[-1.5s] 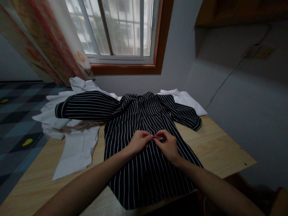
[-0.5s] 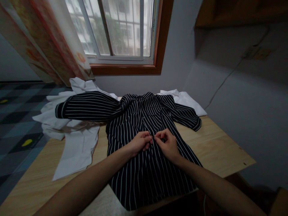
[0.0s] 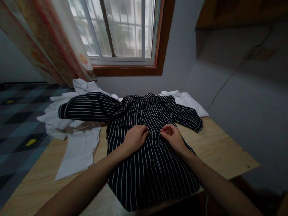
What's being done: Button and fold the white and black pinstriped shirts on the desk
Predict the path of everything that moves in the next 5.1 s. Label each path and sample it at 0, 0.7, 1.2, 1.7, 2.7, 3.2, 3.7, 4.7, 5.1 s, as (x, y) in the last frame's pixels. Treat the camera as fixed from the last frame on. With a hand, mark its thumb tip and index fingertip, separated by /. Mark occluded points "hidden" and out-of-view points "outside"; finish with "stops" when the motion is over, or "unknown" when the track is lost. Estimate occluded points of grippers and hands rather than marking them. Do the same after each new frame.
black pinstriped shirt: (149, 138) (146, 125) stops
left hand: (148, 132)/(147, 132) (138, 124)/(139, 117) (144, 132)/(142, 132) (146, 138)/(145, 139) (149, 139)/(149, 140) (151, 144)/(151, 144) stops
right hand: (160, 133)/(163, 129) (153, 126)/(151, 118) (154, 134)/(158, 133) (156, 141)/(155, 140) (156, 138)/(155, 138) (156, 140)/(156, 140) (155, 142)/(154, 142) (153, 141)/(153, 143) (153, 144)/(153, 143)

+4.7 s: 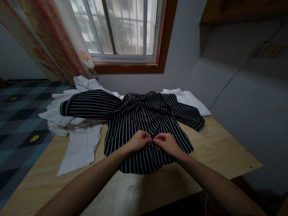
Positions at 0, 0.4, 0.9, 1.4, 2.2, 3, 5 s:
black pinstriped shirt: (146, 124) (146, 124) (146, 124) (146, 124) (146, 124) (148, 125) (145, 138)
left hand: (151, 140)/(150, 143) (151, 140)/(151, 143) (154, 137)/(151, 143) (151, 139)/(151, 141) (152, 138)/(149, 140) (153, 140)/(153, 129) (62, 86)/(56, 82)
right hand: (154, 139)/(154, 142) (153, 142)/(153, 141) (155, 141)/(153, 142) (153, 141)/(153, 141) (153, 139)/(154, 140) (158, 136)/(156, 129) (208, 115)/(208, 113)

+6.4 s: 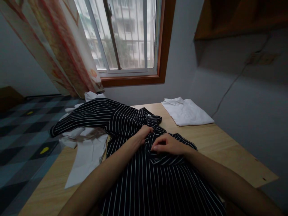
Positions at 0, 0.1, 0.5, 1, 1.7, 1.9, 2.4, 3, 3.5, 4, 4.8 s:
black pinstriped shirt: (148, 156) (150, 158) (161, 158) (164, 158) (166, 120) (169, 136) (165, 134) (163, 147) (160, 150) (164, 149) (150, 155)
left hand: (155, 132)/(151, 129) (152, 131)/(149, 128) (168, 128)/(172, 123) (149, 146)/(162, 121) (119, 100)/(118, 92) (132, 111)/(130, 102) (141, 180)/(152, 162) (106, 141)/(119, 151) (120, 135)/(121, 133) (95, 88)/(93, 85) (140, 128)/(146, 120)
right hand: (153, 149)/(152, 150) (164, 125)/(163, 123) unknown

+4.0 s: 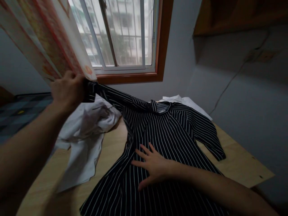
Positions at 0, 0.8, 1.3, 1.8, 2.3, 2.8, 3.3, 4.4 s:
black pinstriped shirt: (162, 150) (148, 154) (147, 147) (147, 148) stops
left hand: (87, 85)/(85, 82) (137, 128)/(144, 119) (127, 101)/(123, 97) (149, 125)/(145, 117) (148, 126)/(145, 117) (149, 126)/(146, 117) (155, 127)/(152, 118) (109, 96)/(101, 96)
right hand: (139, 193)/(131, 162) (166, 113)/(163, 104) (166, 106)/(167, 109) (196, 123)/(200, 118) (214, 115)/(212, 110) (193, 130)/(194, 120) (202, 133)/(208, 126) (153, 133)/(153, 123)

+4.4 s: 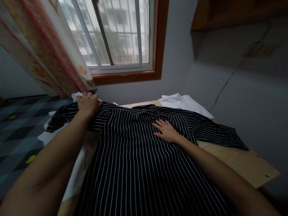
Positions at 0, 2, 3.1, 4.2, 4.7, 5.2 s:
black pinstriped shirt: (148, 153) (148, 154) (152, 156) (153, 158) (155, 154) (161, 151)
left hand: (106, 97)/(96, 97) (57, 111)/(48, 112) (124, 130)/(122, 123) (111, 124)/(106, 126) (135, 131)/(133, 121) (140, 124)/(136, 117)
right hand: (153, 134)/(153, 124) (154, 134)/(153, 125) (140, 142)/(138, 124) (149, 142)/(144, 131) (174, 113)/(176, 108) (193, 103)/(192, 102)

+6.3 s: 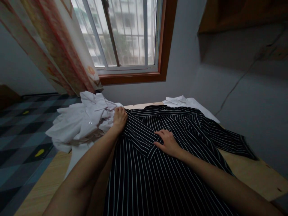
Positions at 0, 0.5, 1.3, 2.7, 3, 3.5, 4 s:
left hand: (126, 114)/(127, 112) (138, 143)/(138, 131) (141, 129)/(137, 121) (141, 129)/(138, 120) (172, 135)/(166, 133) (179, 138)/(181, 137) (161, 127)/(159, 126)
right hand: (155, 142)/(154, 134) (154, 145)/(150, 137) (146, 162)/(145, 141) (175, 146)/(174, 140) (193, 115)/(190, 110) (193, 115)/(185, 115) unknown

